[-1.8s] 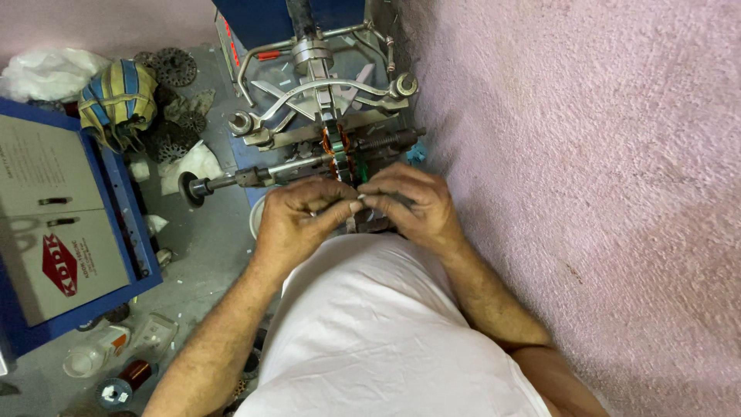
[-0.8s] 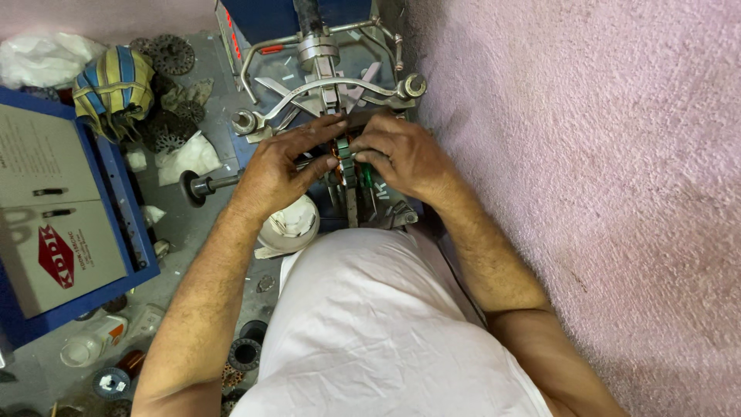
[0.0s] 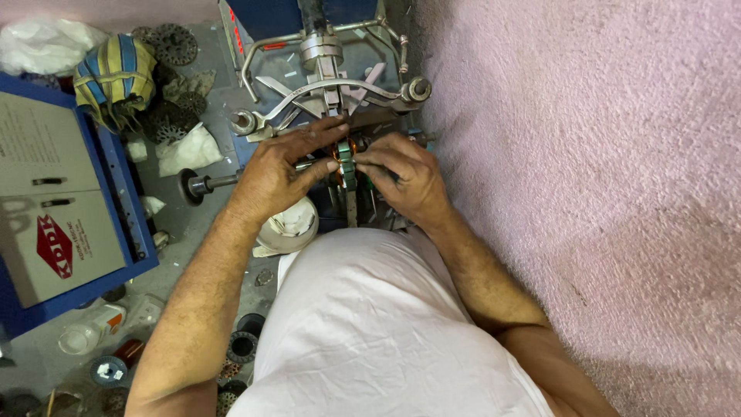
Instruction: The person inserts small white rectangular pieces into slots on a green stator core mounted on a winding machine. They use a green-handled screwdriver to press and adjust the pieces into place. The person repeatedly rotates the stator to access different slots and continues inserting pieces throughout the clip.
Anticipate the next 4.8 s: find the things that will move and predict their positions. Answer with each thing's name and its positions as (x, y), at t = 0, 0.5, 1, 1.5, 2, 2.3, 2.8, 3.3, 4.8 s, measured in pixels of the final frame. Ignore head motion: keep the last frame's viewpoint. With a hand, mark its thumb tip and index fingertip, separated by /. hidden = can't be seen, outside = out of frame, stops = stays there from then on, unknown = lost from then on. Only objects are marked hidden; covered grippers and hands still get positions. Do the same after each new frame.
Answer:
green-handled screwdriver: (370, 188) (370, 188) (370, 188) (370, 188) (370, 188) (370, 188) (390, 192) (386, 211) hidden
left hand: (338, 170)/(343, 129) (338, 173)/(346, 136) (339, 178)/(347, 140) (341, 179)/(349, 144) (335, 178)/(344, 143) (334, 179)/(336, 118) (336, 187)/(342, 137) (340, 189)/(345, 136) (341, 195)/(353, 140)
right hand: (361, 168)/(360, 154) (360, 170)/(362, 160) (360, 173)/(361, 162) (362, 172)/(363, 160) (359, 168)/(367, 156) (377, 189)/(385, 181) (384, 201)/(387, 169) (388, 209)/(385, 184) (397, 176)/(382, 169)

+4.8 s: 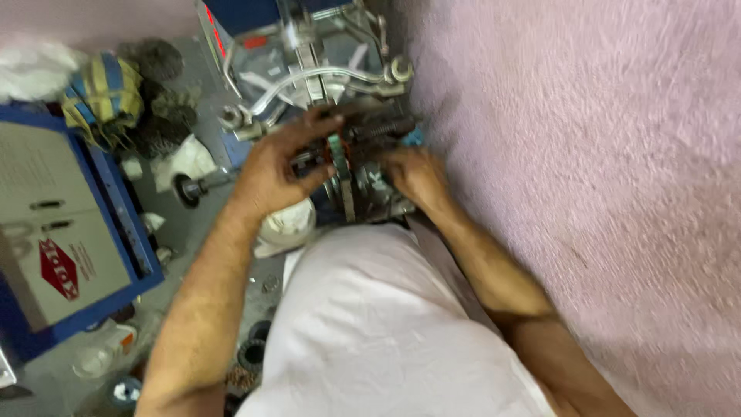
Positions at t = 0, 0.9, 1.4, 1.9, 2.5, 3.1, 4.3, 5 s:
green stator core with copper windings: (337, 154) (337, 151) (338, 150) (336, 150) (341, 138) (337, 135) (332, 138) (334, 144)
green-handled screwdriver: hidden hidden hidden (362, 161) hidden hidden (403, 203) (405, 164)
left hand: (332, 177)/(338, 119) (335, 171)/(336, 115) (333, 172)/(336, 115) (331, 170)/(335, 115) (331, 153)/(340, 102) (327, 155)/(336, 105) (326, 156)/(324, 107) (324, 157)/(328, 108)
right hand: (389, 159)/(374, 153) (368, 176)/(355, 158) (379, 176)/(356, 156) (365, 161)/(358, 148) (360, 148)/(367, 135) (359, 149)/(365, 136) (392, 180)/(384, 170) (372, 161)/(374, 154)

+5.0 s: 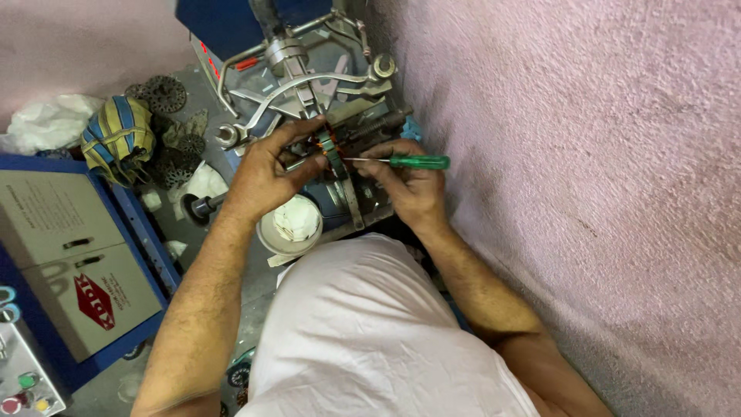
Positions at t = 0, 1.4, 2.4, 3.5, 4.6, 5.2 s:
green-handled screwdriver: (403, 161) (387, 153) (360, 175) stops
small white rectangular piece: hidden hidden hidden hidden (353, 187) (341, 145)
left hand: (324, 165)/(321, 118) (325, 164)/(325, 130) (317, 217)/(307, 210) (316, 216)/(311, 219) (344, 199)/(339, 186) (325, 163)/(317, 115)
right hand: (371, 163)/(373, 155) (357, 156)/(373, 146) (386, 196)/(386, 169) (366, 189)/(366, 169) (361, 191)/(359, 178) (348, 151)/(348, 137)

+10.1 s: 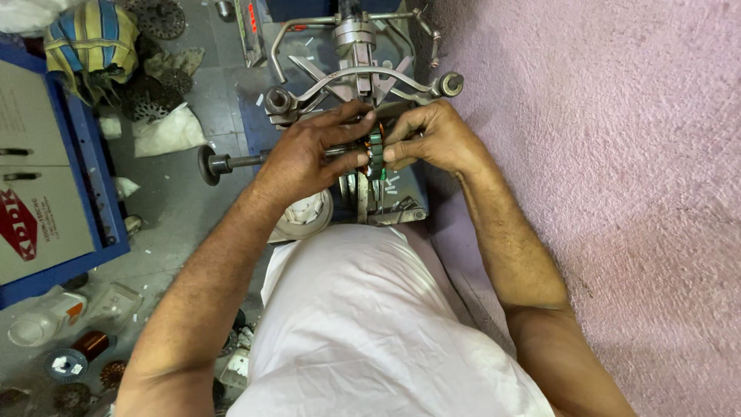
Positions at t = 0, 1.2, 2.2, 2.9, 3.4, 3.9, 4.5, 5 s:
green stator core with copper windings: (375, 151) (370, 147) (364, 143) (360, 148) (364, 145) (367, 140) stops
green-handled screwdriver: (383, 181) (383, 181) hidden (399, 191) (371, 200) (325, 206) (411, 140) (408, 147)
left hand: (368, 163)/(374, 118) (360, 162)/(371, 116) (356, 142)/(361, 104) (345, 145)/(370, 140) (352, 149)/(377, 142) (353, 147)/(377, 137) (357, 149)/(378, 120) (357, 144)/(373, 121)
right hand: (386, 152)/(390, 145) (394, 150)/(393, 143) (368, 177)/(385, 159) (380, 176)/(405, 177) (365, 173)/(380, 186) (346, 171)/(342, 187) (384, 144)/(404, 132) (383, 147)/(399, 141)

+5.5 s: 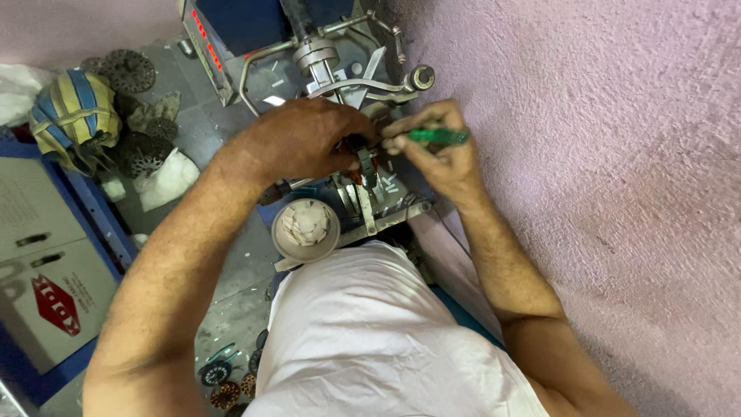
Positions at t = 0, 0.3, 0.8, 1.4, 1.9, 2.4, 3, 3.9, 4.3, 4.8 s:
green stator core with copper windings: (365, 162) (367, 164) (374, 165) (373, 170) (370, 169) (368, 168) (359, 167) (356, 169) (348, 170) (348, 170)
green-handled screwdriver: (426, 136) (432, 129) (426, 130) (427, 135) (430, 136) (394, 160) (385, 166) (437, 150) (423, 222) (363, 255)
small white rectangular piece: hidden hidden hidden hidden hidden hidden hidden (399, 155) (378, 213) (327, 236)
left hand: (350, 170)/(365, 142) (356, 166)/(370, 144) (359, 168)/(373, 142) (359, 171)/(372, 148) (359, 173)/(369, 148) (362, 173)/(363, 131) (351, 173)/(361, 138) (348, 173)/(364, 144) (365, 223)/(365, 206) (301, 237)/(318, 233)
right hand: (402, 135)/(416, 120) (413, 134)/(433, 116) (411, 134)/(425, 118) (407, 137)/(421, 120) (409, 139)/(421, 125) (377, 169)/(380, 156) (378, 167)/(387, 156) (406, 158)/(413, 151) (386, 220)/(393, 216) (337, 246)/(337, 236)

